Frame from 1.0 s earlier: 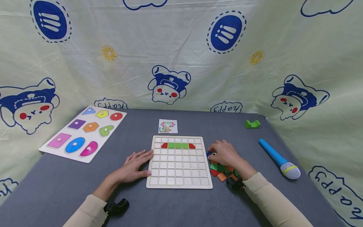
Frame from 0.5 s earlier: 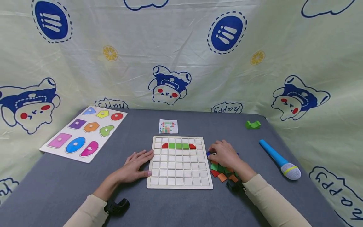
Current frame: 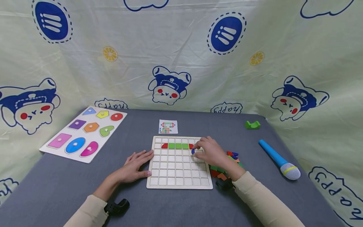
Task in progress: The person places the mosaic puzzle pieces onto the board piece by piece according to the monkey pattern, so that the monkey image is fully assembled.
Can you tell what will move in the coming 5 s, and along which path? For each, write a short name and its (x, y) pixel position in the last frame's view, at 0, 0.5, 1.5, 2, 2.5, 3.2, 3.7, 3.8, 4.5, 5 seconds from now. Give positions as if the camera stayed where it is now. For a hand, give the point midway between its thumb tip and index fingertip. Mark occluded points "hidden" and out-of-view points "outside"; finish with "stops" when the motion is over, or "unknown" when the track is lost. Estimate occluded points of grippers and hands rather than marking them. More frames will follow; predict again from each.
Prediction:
blue semicircle tile: (193, 151) (168, 152) (158, 151) stops
right hand: (199, 152) (176, 152) (166, 151) (166, 151) (169, 149) (198, 151) (214, 156) (215, 157) (220, 159) (219, 160)

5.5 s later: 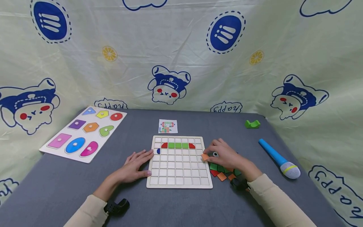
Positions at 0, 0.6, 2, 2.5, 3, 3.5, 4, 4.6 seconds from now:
orange square tile: (205, 157) (181, 154) (164, 151) stops
right hand: (211, 156) (188, 153) (172, 150) (172, 150) (186, 146) (208, 150) (218, 154) (222, 155)

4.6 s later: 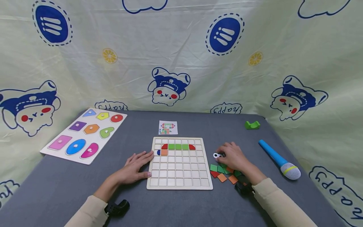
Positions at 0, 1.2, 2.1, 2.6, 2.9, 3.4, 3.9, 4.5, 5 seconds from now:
round eye tile: (216, 155) (193, 151) (171, 152) stops
right hand: (222, 156) (199, 152) (177, 151) (177, 151) (178, 151) (180, 152) (199, 151) (216, 154) (222, 156)

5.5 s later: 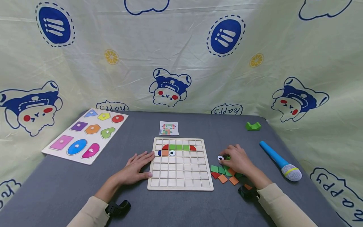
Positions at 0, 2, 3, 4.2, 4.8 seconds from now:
round eye tile: (221, 158) (186, 152) stops
right hand: (225, 158) (192, 152) (192, 153) (224, 171) (228, 180)

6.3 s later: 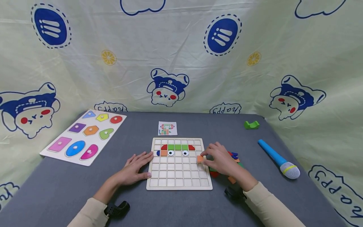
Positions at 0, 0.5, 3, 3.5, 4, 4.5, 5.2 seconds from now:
orange square tile: (200, 159) (193, 153) stops
right hand: (207, 159) (200, 153) (236, 156) (244, 164) (240, 158) (237, 154) (235, 153)

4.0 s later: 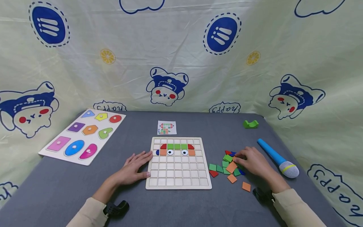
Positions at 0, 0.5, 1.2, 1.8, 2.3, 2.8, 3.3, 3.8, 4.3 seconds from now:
blue semicircle tile: (233, 154) (231, 152) (229, 151) (208, 151) (199, 151) stops
right hand: (240, 158) (237, 153) (235, 153) (213, 152) (204, 152) (202, 153) (203, 153) (214, 150) (223, 168)

